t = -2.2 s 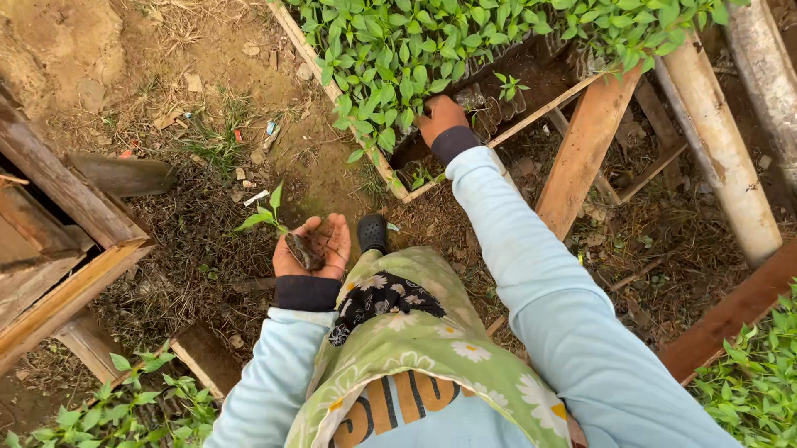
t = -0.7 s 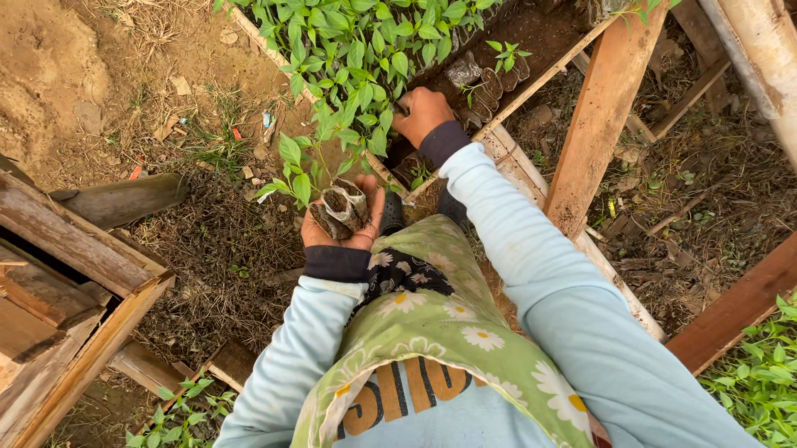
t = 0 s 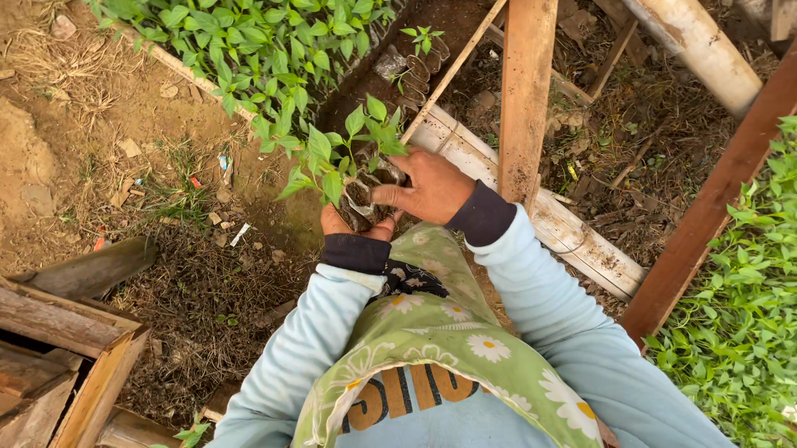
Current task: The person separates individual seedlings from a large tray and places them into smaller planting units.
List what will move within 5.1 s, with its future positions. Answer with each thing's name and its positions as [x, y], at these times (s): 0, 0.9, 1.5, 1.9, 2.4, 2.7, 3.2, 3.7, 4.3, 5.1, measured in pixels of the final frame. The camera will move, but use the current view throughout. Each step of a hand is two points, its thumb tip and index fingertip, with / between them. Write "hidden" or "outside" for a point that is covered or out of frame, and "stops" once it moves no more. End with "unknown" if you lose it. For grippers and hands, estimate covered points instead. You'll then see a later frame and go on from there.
bunch of seedlings in small soil sleeves: [364, 194] [718, 427] outside outside outside outside outside outside outside outside
left hand: [352, 175]/[373, 161] [722, 411]/[724, 414] outside/[796, 423] outside outside outside outside outside outside outside
right hand: [362, 191]/[384, 159] [700, 442]/[727, 396] outside outside outside outside outside outside outside outside

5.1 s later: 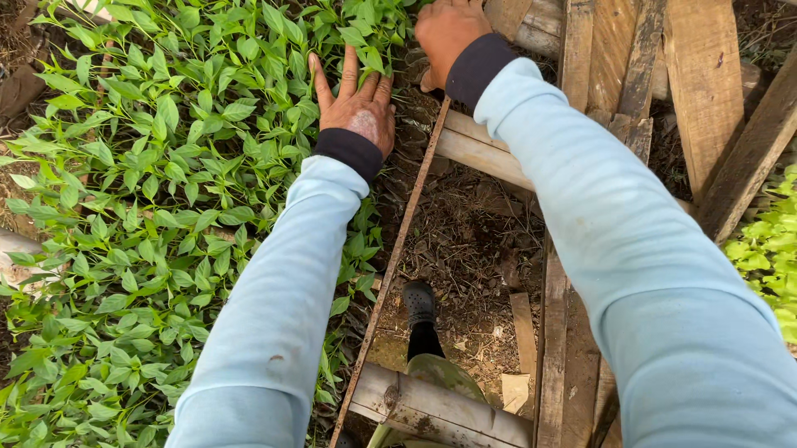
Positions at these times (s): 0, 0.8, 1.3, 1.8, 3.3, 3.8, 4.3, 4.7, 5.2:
left hand: [394, 107]/[389, 73] [377, 193]/[384, 141] [315, 268]/[312, 220] [275, 379]/[259, 345] outside outside outside outside outside

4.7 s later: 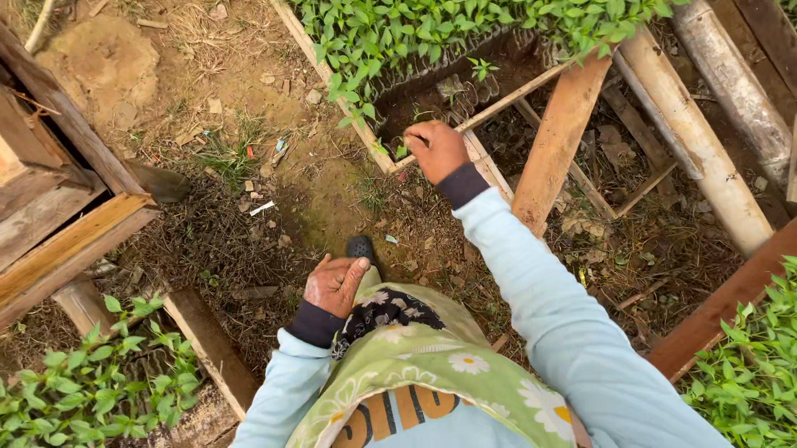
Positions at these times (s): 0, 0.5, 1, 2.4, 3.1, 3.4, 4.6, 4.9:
bunch of seedlings in small soil sleeves: hidden hidden hidden [508, 43] [519, 45] [519, 49] [522, 323] outside
single seedling in a soil sleeve: hidden hidden [390, 116] [436, 87] [490, 57] [494, 53] [495, 293] [532, 423]
left hand: [365, 269]/[361, 294] [312, 191]/[319, 214] [355, 119]/[377, 131] [442, 63]/[454, 67] [500, 26]/[523, 33] [497, 23]/[530, 35] [543, 304]/[552, 341] outside
right hand: [413, 143]/[410, 137] [375, 136]/[381, 130] [398, 98]/[418, 106] [505, 52]/[519, 46] [556, 35]/[554, 25] [545, 44]/[547, 50] [538, 348]/[554, 342] outside

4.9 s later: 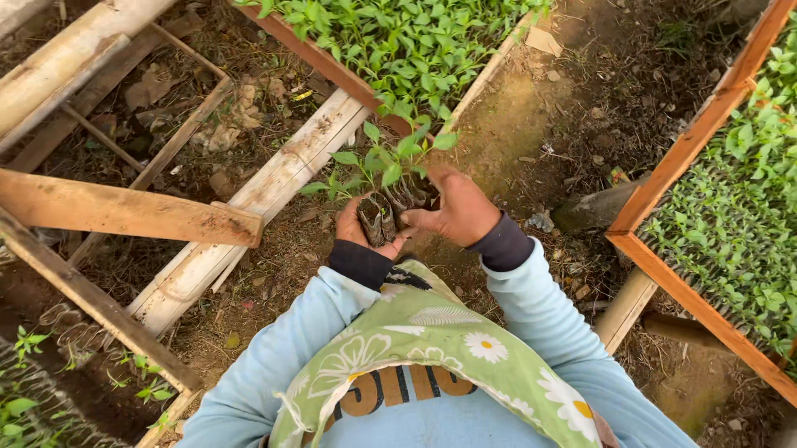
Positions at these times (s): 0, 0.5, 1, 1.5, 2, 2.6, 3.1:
bunch of seedlings in small soil sleeves: [408, 185] [554, 152] [612, 84] outside outside outside outside
single seedling in a soil sleeve: [376, 220] [494, 181] [568, 109] [601, 17] outside outside outside
left hand: [385, 188]/[408, 190] [507, 147]/[510, 162] [583, 85]/[592, 75] outside outside outside outside
right hand: [392, 215]/[414, 165] [536, 170]/[561, 141] [583, 93]/[613, 80] [616, 11]/outside outside outside outside

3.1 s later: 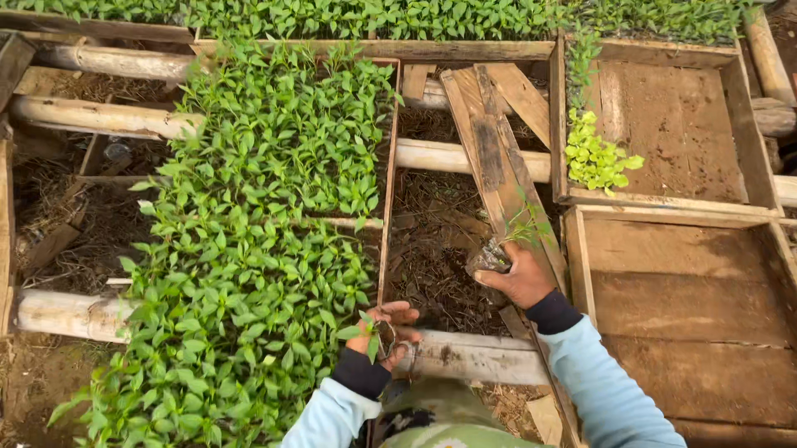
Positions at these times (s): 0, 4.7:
single seedling in a soil sleeve: [382, 339] [310, 110]
left hand: [383, 307]/[407, 302] [307, 83]/[310, 73]

